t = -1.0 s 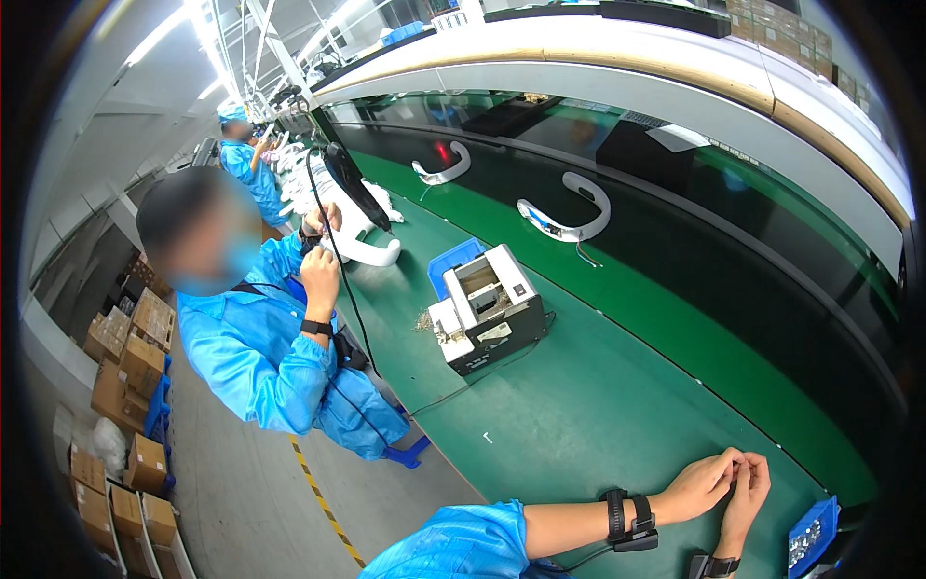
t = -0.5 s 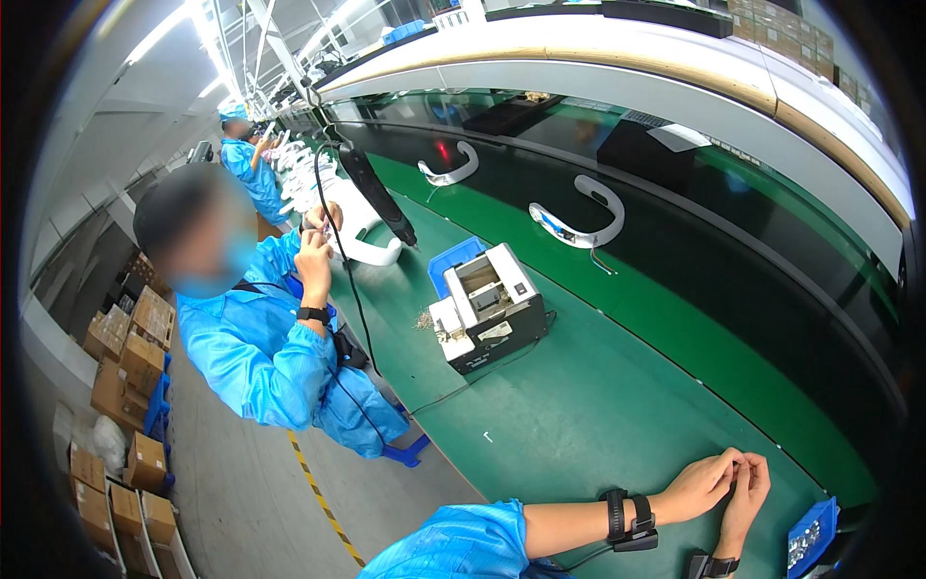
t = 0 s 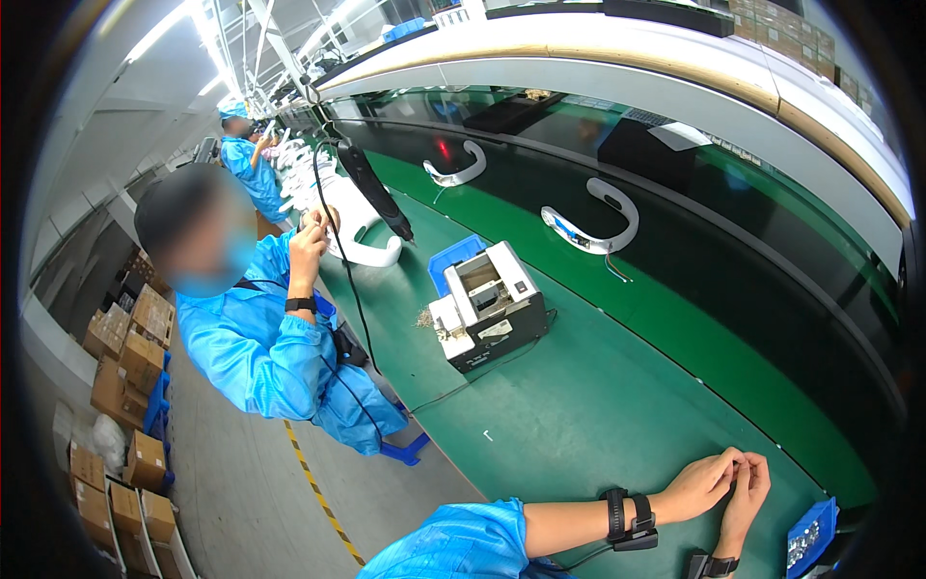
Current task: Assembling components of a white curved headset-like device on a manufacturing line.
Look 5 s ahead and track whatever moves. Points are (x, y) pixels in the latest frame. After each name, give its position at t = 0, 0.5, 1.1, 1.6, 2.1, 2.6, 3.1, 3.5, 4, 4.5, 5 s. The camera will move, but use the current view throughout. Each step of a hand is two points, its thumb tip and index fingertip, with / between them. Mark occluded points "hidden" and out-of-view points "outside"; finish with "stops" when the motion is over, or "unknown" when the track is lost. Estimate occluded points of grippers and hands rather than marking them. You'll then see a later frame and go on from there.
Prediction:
white curved headset-like device: (609, 245) (609, 245) (609, 245) (609, 245) (609, 245) (609, 245) (609, 245) (609, 245) (732, 313) (809, 381) hidden
left hand: (730, 474)/(739, 459) (698, 390)/(705, 363) (572, 321)/(541, 287) (570, 319)/(544, 286) (574, 319)/(547, 289) (580, 323)/(556, 297) (581, 323)/(561, 303) (640, 333)/(636, 308) (694, 304)/(686, 291) (750, 326)/(749, 334) (770, 474)/(772, 473)

